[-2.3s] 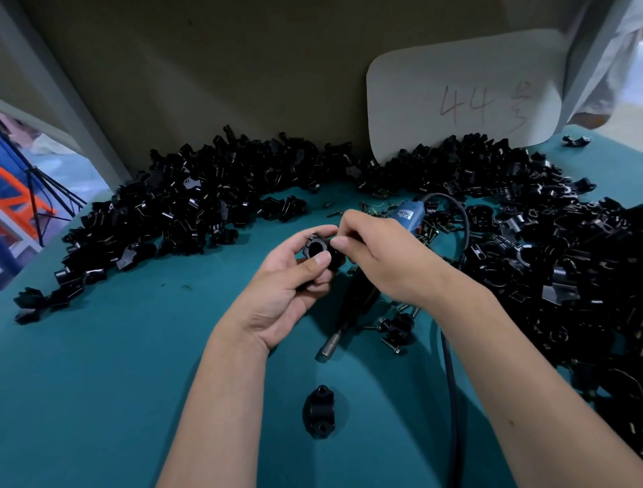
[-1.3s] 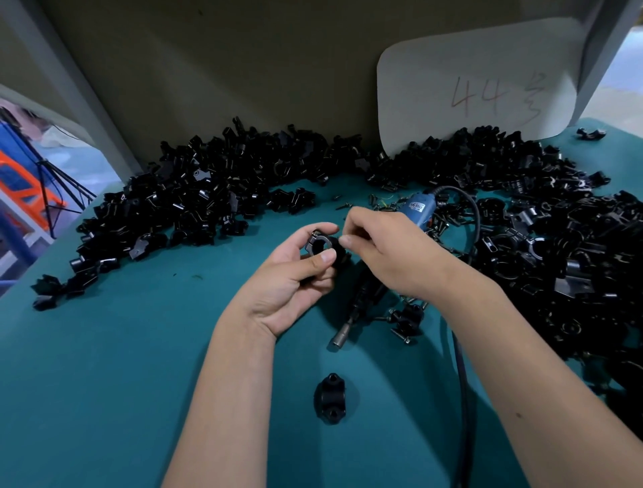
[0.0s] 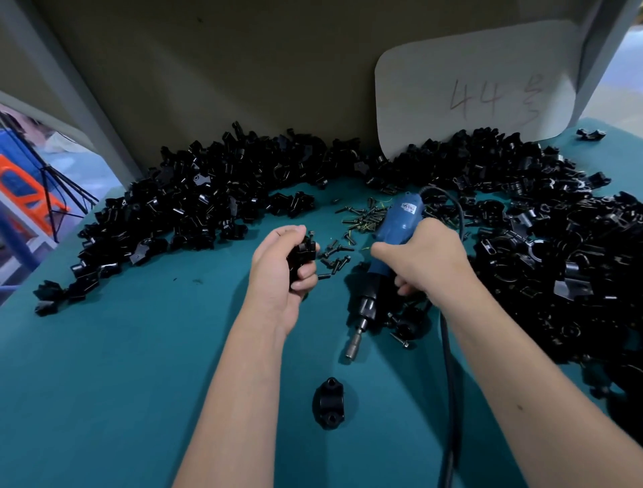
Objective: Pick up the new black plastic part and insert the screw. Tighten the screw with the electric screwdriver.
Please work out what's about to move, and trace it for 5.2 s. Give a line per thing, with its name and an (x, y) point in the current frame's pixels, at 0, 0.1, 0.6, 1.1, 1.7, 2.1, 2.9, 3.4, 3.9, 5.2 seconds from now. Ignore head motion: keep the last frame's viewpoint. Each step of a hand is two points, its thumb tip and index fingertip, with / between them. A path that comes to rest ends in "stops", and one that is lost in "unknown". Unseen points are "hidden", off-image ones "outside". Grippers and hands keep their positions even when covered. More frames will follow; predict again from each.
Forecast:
black plastic ring clamp: (302, 257) (301, 256) (298, 258) (303, 256) (313, 263) (324, 282) (333, 283) (332, 280) (334, 281) (334, 271)
blue electric screwdriver: (388, 252) (390, 248) (445, 209) (404, 208) (433, 208) (483, 205) (484, 198) (481, 188) (489, 168) (503, 179)
left hand: (304, 233)/(300, 240) (302, 238)/(304, 241) (295, 224)/(299, 250) (298, 233)/(300, 253) (311, 245)/(308, 255) (322, 258)/(320, 274) (333, 262)/(325, 276) (332, 259)/(327, 274) (332, 260)/(326, 275) (376, 274)/(359, 264)
right hand: (378, 248)/(396, 250) (381, 244)/(393, 249) (419, 200)/(428, 193) (441, 170)/(393, 182) (476, 153)/(433, 182) (455, 169)/(467, 184) (459, 158)/(470, 183) (460, 149)/(467, 176) (449, 140)/(468, 160) (502, 131)/(498, 153)

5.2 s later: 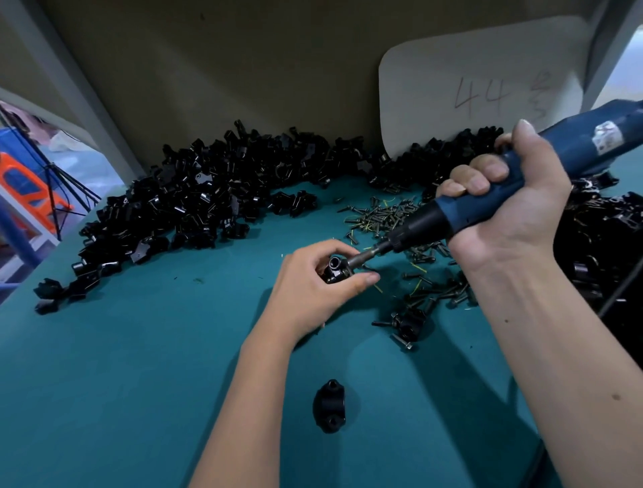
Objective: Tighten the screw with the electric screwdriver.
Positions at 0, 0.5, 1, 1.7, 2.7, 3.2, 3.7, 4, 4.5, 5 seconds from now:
black plastic ring clamp: (337, 271) (347, 279) (344, 274) (337, 271) (286, 260) (299, 262) (321, 290) (325, 291) (326, 292) (295, 262)
blue electric screwdriver: (510, 178) (494, 184) (502, 172) (486, 201) (435, 200) (443, 215) (485, 193) (477, 194) (486, 187) (440, 221)
left hand: (379, 274)/(361, 264) (380, 286)/(367, 286) (356, 281)/(348, 289) (345, 273)/(339, 271) (285, 223)/(299, 256) (303, 241)/(296, 262) (330, 276)/(314, 281) (335, 279)/(319, 284) (335, 280)/(346, 293) (300, 245)/(311, 260)
right hand: (510, 129)/(505, 151) (484, 138)/(487, 165) (476, 136)/(483, 165) (471, 162)/(478, 185) (491, 159)/(428, 171) (513, 161)/(427, 186) (482, 139)/(474, 166) (470, 141)/(468, 170) (472, 143)/(474, 166) (418, 173)/(421, 193)

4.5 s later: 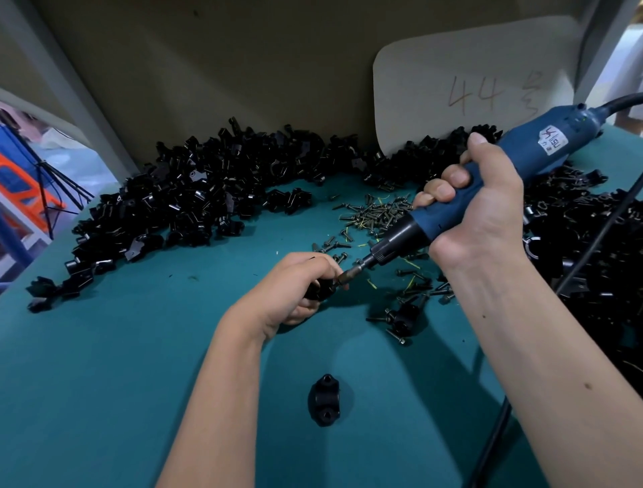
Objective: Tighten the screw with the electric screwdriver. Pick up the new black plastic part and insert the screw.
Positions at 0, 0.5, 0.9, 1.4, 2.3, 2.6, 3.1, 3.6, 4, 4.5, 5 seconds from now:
black plastic ring clamp: (320, 289) (289, 259) (291, 259) (312, 266) (283, 255) (277, 253) (309, 254) (312, 251) (310, 249) (320, 246) (314, 242)
blue electric screwdriver: (477, 184) (433, 217) (379, 252) (375, 276) stops
small metal screw: hidden hidden hidden hidden hidden hidden (332, 238) (332, 242) (331, 232) (335, 229) (325, 225)
left hand: (330, 276)/(341, 289) (295, 242)/(306, 257) (297, 247)/(308, 259) (320, 236)/(320, 256) (297, 244)/(298, 247) (294, 243)/(295, 245) (323, 262)/(326, 250) (324, 260)/(330, 239) (320, 251)/(329, 241) (332, 243)/(334, 245) (319, 246)/(336, 234)
right hand: (464, 140)/(466, 163) (411, 170)/(414, 190) (367, 220)/(394, 242) (321, 245)/(335, 255) (341, 265)/(346, 256) (349, 253)/(346, 251) (335, 229)/(334, 220) (331, 235)/(330, 227) (339, 220)/(328, 224) (332, 215)/(334, 228) (331, 219)/(313, 217)

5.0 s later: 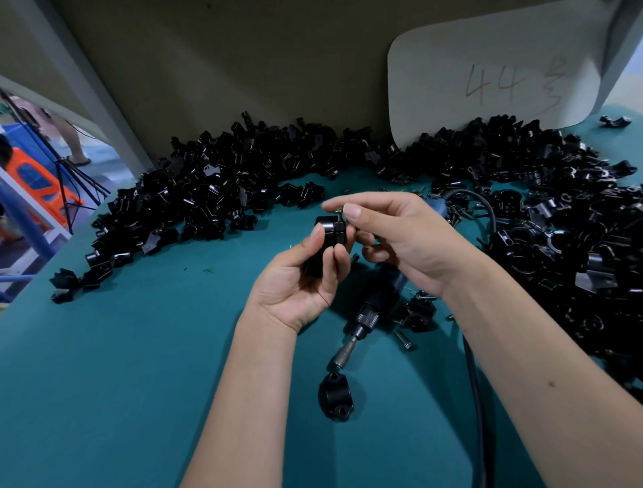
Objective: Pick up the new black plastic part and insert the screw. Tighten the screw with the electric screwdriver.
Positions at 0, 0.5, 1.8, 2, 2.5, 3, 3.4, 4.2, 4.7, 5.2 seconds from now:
black plastic ring clamp: (330, 234) (337, 243) (333, 237) (335, 237) (330, 234) (329, 237) (331, 227) (331, 219) (315, 233) (298, 245)
blue electric screwdriver: (392, 270) (392, 270) (392, 270) (392, 270) (392, 270) (392, 270) (392, 270) (392, 270) (393, 268) (420, 191)
left hand: (335, 238)/(351, 227) (345, 247)/(357, 235) (340, 232)/(350, 235) (348, 232)/(356, 231) (339, 229)/(348, 234) (335, 238)/(346, 229) (349, 234)/(340, 220) (350, 231)/(327, 211) (339, 230)/(330, 221) (293, 212)/(306, 231)
right hand: (347, 211)/(328, 209) (342, 217)/(359, 226) (346, 211)/(331, 213) (342, 209)/(345, 221) (342, 208)/(334, 219) (340, 214)/(329, 219) (336, 200)/(352, 216) (340, 199)/(343, 211) (373, 233)/(433, 209) (421, 159)/(429, 175)

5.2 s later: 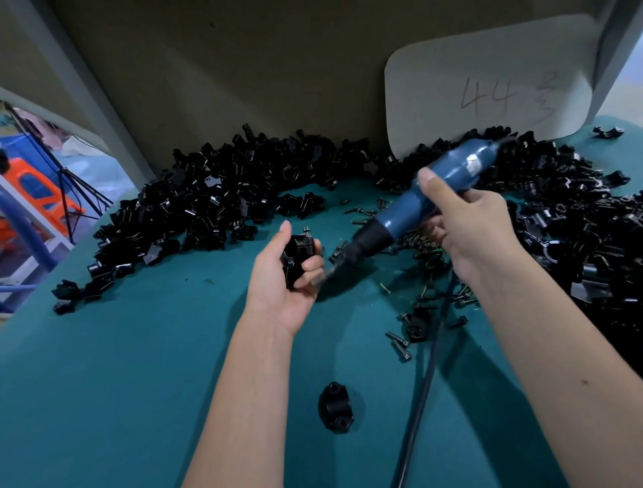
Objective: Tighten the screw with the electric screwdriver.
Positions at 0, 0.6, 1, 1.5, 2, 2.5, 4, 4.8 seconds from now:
black plastic ring clamp: (298, 256) (325, 280) (345, 292) (345, 293) (344, 290) (346, 295) (352, 283) (349, 282)
blue electric screwdriver: (417, 203) (488, 195) (491, 194) (479, 176) (474, 178) (490, 191) (504, 180) (499, 154)
left hand: (293, 224)/(306, 242) (328, 255)/(330, 267) (352, 276)/(352, 280) (351, 278)/(351, 283) (349, 275)/(351, 280) (352, 281)/(356, 281) (353, 265)/(340, 280) (349, 265)/(337, 281)
right hand: (418, 172)/(426, 187) (498, 137)/(484, 160) (481, 141)/(481, 168) (541, 154)/(469, 152) (531, 144)/(459, 156) (466, 162)/(478, 180) (475, 152)/(489, 169) (455, 140)/(476, 158)

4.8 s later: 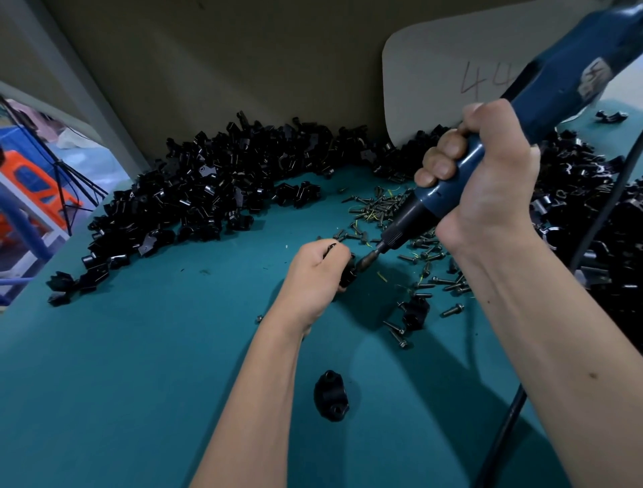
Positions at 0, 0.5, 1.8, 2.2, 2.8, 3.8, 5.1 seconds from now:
black plastic ring clamp: (345, 271) (346, 273) (345, 272) (345, 272) (334, 257) (335, 259) (320, 263)
blue electric screwdriver: (497, 136) (499, 139) (494, 142) (495, 143) (502, 155) (501, 156) (461, 200)
left hand: (345, 253)/(332, 269) (344, 254)/(340, 268) (342, 254)/(337, 265) (341, 255)/(336, 266) (355, 248)/(336, 269) (378, 263)/(330, 267) (339, 272)/(316, 274)
right hand: (452, 122)/(474, 140) (458, 126)/(471, 140) (453, 131)/(466, 148) (452, 132)/(465, 149) (462, 135)/(476, 153) (494, 105)/(493, 138) (464, 143)/(455, 177)

